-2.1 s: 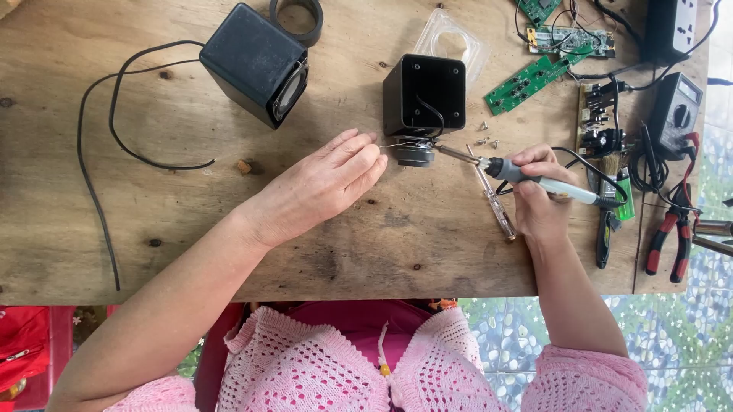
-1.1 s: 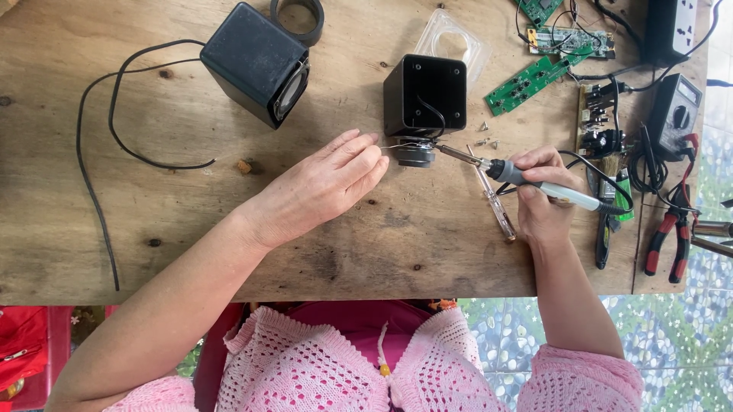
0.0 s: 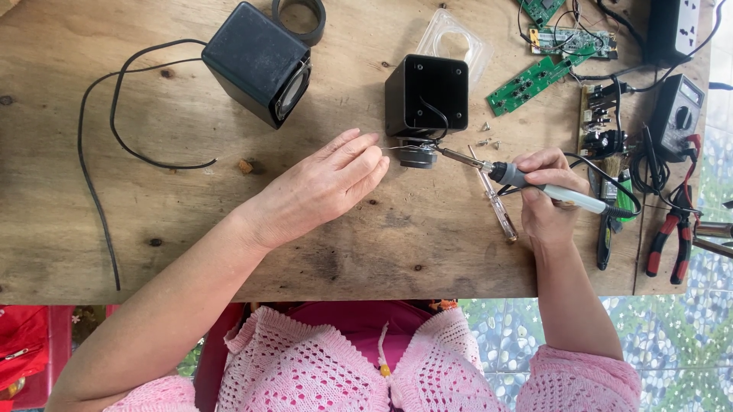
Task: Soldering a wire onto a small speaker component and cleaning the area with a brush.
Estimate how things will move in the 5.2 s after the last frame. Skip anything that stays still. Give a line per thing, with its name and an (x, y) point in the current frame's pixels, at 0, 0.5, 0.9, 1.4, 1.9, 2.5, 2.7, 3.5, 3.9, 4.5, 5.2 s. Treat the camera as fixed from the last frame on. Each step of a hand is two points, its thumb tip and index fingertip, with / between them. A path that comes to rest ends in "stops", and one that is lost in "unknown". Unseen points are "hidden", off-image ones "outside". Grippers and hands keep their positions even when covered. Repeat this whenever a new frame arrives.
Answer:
grey and white soldering iron: (535, 183) (537, 183) (539, 183) (539, 183) (534, 185) (534, 184) (535, 184) (539, 185) (539, 186) (548, 191) (548, 190)
yellow spool of solder wire: (386, 148) (390, 146) (363, 176) (365, 181) (364, 178) (364, 179) (363, 178) (363, 190) (363, 193) (369, 192) (372, 190)
left hand: (367, 172)/(382, 158) (362, 168)/(381, 154) (358, 196)/(380, 160) (358, 199)/(383, 165) (356, 195)/(383, 163) (356, 195)/(383, 160) (356, 194)/(384, 158) (354, 203)/(382, 171) (354, 210)/(384, 172) (358, 202)/(393, 171) (364, 201)/(398, 165)

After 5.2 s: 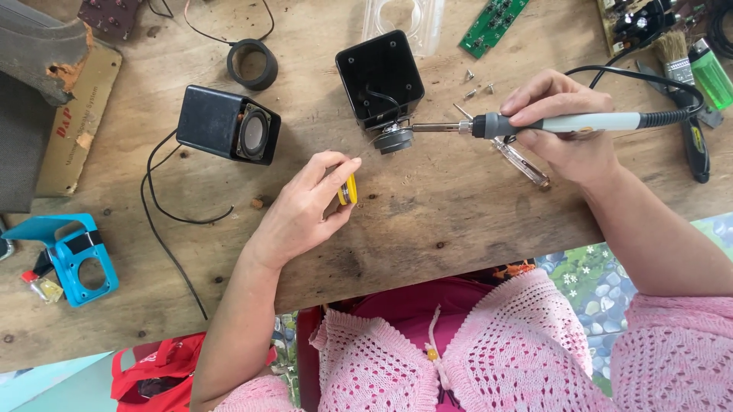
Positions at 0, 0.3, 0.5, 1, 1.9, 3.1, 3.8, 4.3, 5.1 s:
grey and white soldering iron: (541, 124) (538, 127) (536, 129) (533, 129) (532, 140) stops
right hand: (514, 132)/(513, 121) (509, 136)/(510, 124) (507, 138)/(508, 125) (502, 140)/(503, 126) (497, 149)/(497, 137) (499, 150)/(498, 136) (501, 146)/(500, 132) (501, 147)/(498, 134) (504, 143)/(503, 132)

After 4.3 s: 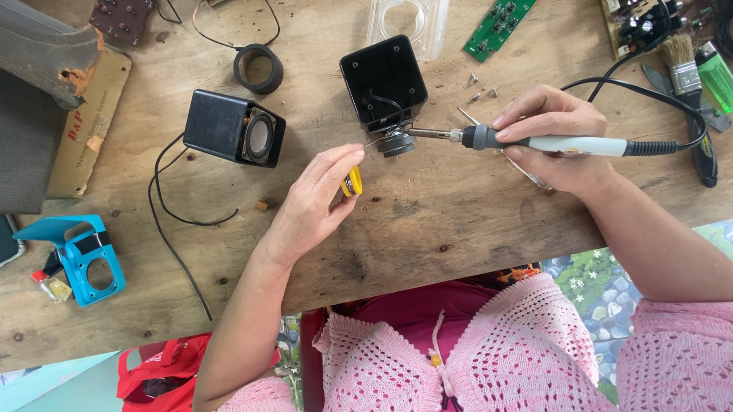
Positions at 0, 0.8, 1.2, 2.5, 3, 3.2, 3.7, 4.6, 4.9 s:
grey and white soldering iron: (534, 142) (536, 138) (535, 140) (536, 138) (535, 135) (535, 134) (538, 126) stops
right hand: (503, 149)/(499, 136) (506, 145)/(505, 134) (503, 146)/(504, 134) (505, 145)/(505, 133) (503, 147)/(507, 132) (501, 150)/(509, 132) (506, 141)/(517, 132) stops

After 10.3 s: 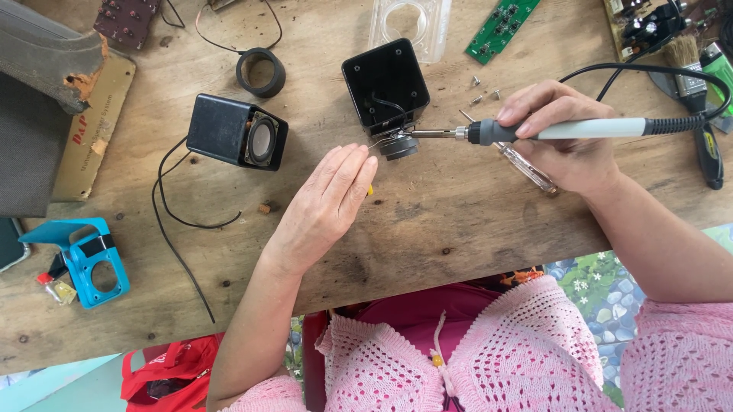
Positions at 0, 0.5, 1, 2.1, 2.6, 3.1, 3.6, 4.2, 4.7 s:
grey and white soldering iron: (541, 130) (540, 131) (539, 131) (538, 131) (539, 131) (538, 131) (541, 133) (515, 142) (460, 116)
yellow spool of solder wire: (370, 190) (370, 190) (370, 190) (370, 190) (371, 190) (370, 189) (368, 189) (361, 183) (350, 174)
left hand: (358, 176)/(374, 159) (360, 176)/(374, 159) (357, 174)/(375, 158) (358, 175)/(373, 158) (359, 175)/(374, 157) (355, 175)/(373, 157) (355, 176)/(371, 157) (355, 174)/(365, 149) (353, 183)/(350, 154)
right hand: (511, 142)/(519, 136) (510, 143)/(521, 135) (513, 145)/(518, 135) (511, 144)/(517, 134) (508, 144)/(518, 135) (507, 143)/(517, 135) (503, 142)/(515, 133) (451, 162)/(451, 142) (418, 166)/(409, 111)

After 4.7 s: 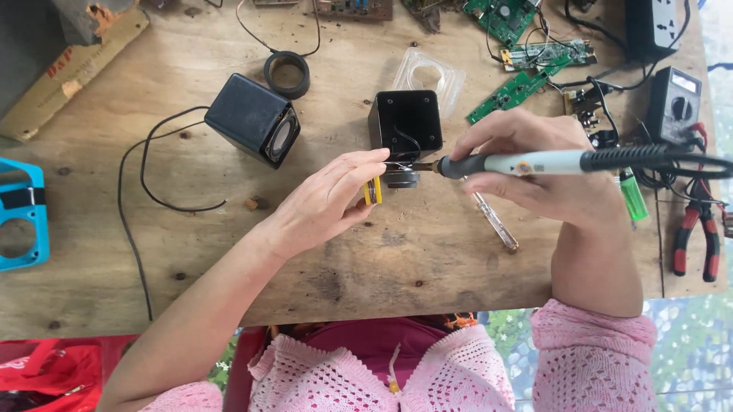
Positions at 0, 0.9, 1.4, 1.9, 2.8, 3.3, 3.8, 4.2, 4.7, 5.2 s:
grey and white soldering iron: (512, 164) (521, 162) (518, 169) (507, 171) (505, 176) (504, 173) (500, 178) stops
right hand: (464, 195)/(468, 149) (507, 171)/(510, 140) (499, 176)/(505, 148) (487, 180)/(495, 153) (481, 187)/(495, 159) (479, 182)/(489, 158) (471, 185)/(482, 161) stops

